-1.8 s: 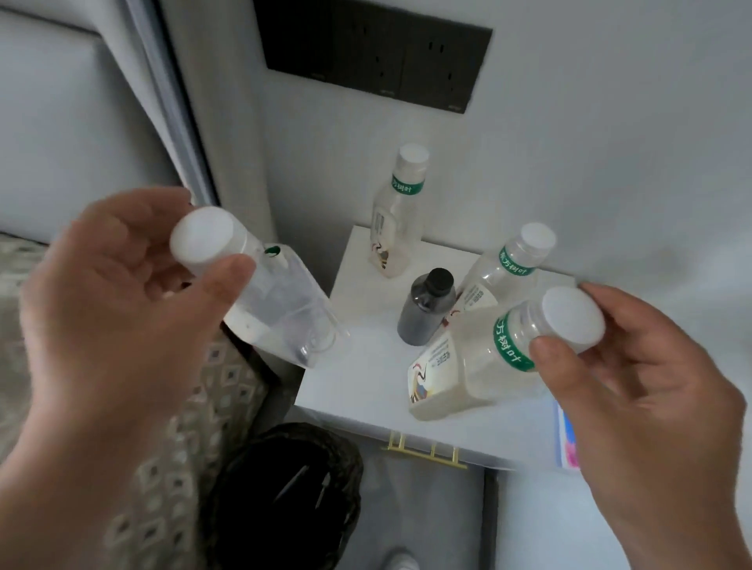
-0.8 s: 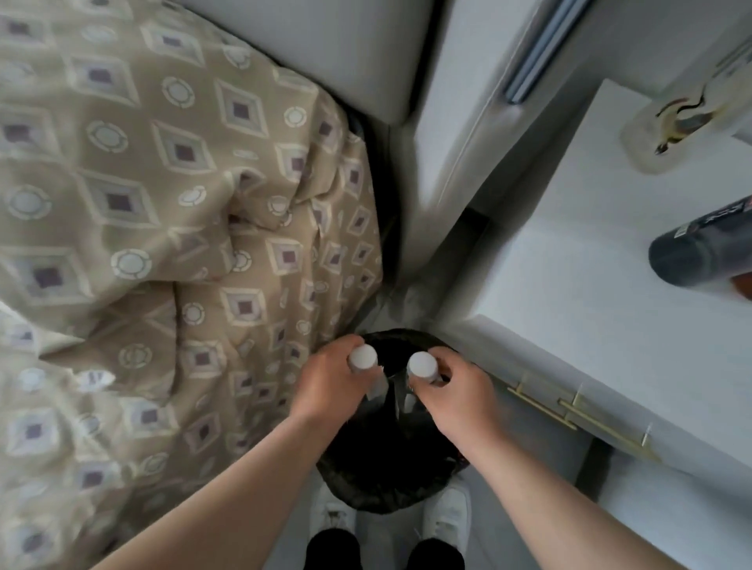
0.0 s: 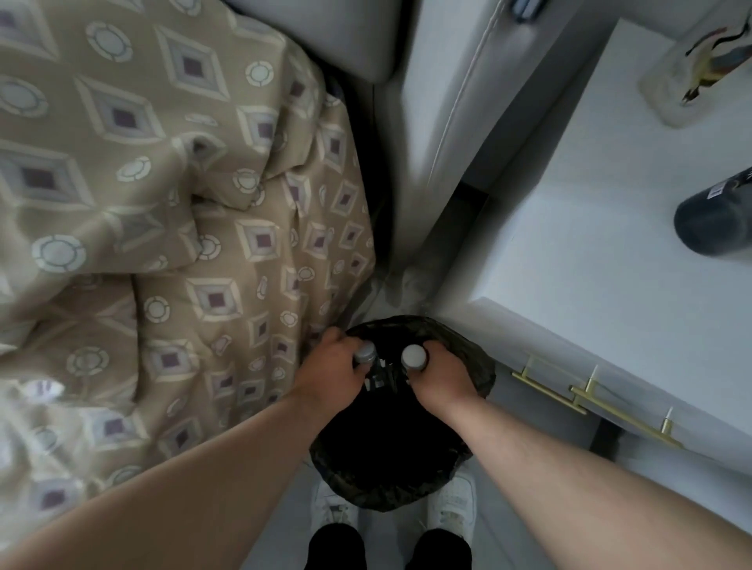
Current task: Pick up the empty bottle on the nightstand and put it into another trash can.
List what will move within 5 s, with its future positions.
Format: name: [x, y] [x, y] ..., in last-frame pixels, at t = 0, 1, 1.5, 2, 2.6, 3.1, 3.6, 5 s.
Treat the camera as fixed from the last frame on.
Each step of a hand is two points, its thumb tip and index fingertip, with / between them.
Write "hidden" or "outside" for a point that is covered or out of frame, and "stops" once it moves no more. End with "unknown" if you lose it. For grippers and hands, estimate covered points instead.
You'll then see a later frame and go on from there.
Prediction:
clear bottle with white cap: [372, 371] hidden hidden [362, 359] [362, 359] [362, 359] [362, 359] hidden
clear bottle with green neck label: [408, 374] hidden hidden [388, 355] stops
dark bottle with black cap: [719, 215] [719, 215] [730, 191] [441, 249] [331, 367] [362, 382] [369, 391] hidden
clear bottle with brown tea residue: outside outside outside outside [423, 383] [406, 394] [396, 400] hidden
clear bottle with crane label: [703, 68] [703, 68] [703, 68] [703, 68] [703, 68] [703, 68] [703, 68] outside
left hand: [366, 361]/[363, 344] outside outside [589, 222]/[524, 135] [343, 363]/[342, 336] [373, 387]/[369, 374] [372, 388]/[363, 376] [634, 298]/[592, 187]

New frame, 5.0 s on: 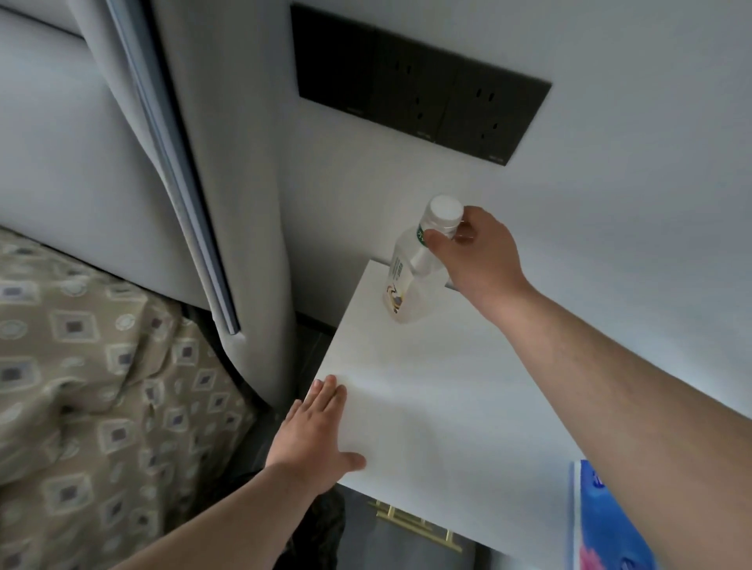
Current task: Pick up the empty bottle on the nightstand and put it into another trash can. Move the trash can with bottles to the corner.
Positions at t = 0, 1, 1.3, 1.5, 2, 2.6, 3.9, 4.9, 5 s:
clear bottle with crane label: [415, 264] [207, 487] [220, 540] outside outside outside hidden hidden hidden
trash can with black liner: [300, 529] [300, 529] [300, 529] [300, 529] [300, 529] [283, 558] [367, 492] hidden hidden
left hand: [366, 446]/[341, 372] [143, 537]/[151, 537] outside outside outside/[179, 568] [206, 559]/[196, 542] unknown
right hand: [427, 230]/[439, 222] [211, 454]/[221, 443] [221, 503]/[225, 498] [215, 522]/[225, 521] [226, 508]/[246, 489] [281, 501]/[292, 503] unknown

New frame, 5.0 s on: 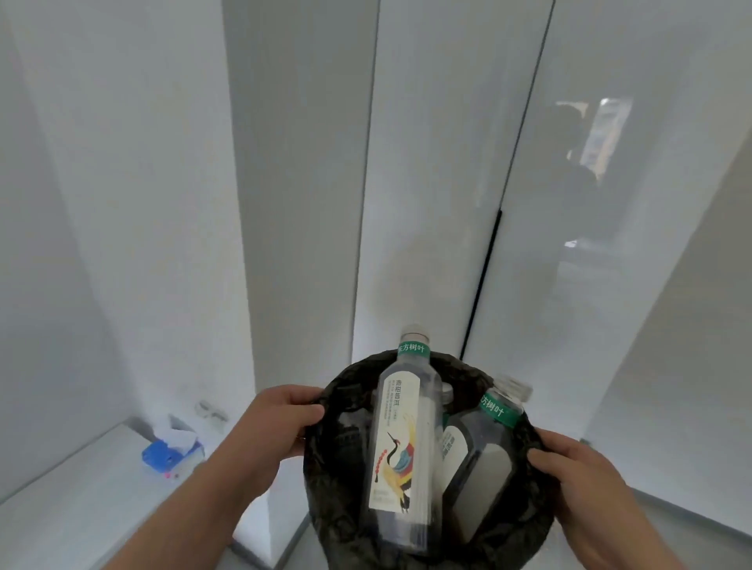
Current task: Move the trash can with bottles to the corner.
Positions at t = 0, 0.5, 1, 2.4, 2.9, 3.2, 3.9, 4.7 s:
clear bottle with green neck label: [445, 401] outside outside outside outside outside [673, 485] [679, 476]
clear bottle with brown tea residue: [476, 464] outside outside outside outside outside [692, 505] [696, 493]
clear bottle with crane label: [405, 447] [705, 503] outside outside outside outside [664, 497] [672, 487]
trash can with black liner: [425, 470] [706, 539] outside outside outside outside [664, 513] [672, 502]
left hand: [318, 421]/[346, 406] [613, 441]/[654, 440] [722, 409]/[751, 406] outside outside [716, 462]/[727, 461] [638, 486]/[639, 491] [647, 473]/[646, 478]
right hand: [522, 463]/[502, 440] outside outside outside outside outside [712, 516]/[702, 512] [710, 496]/[707, 492]

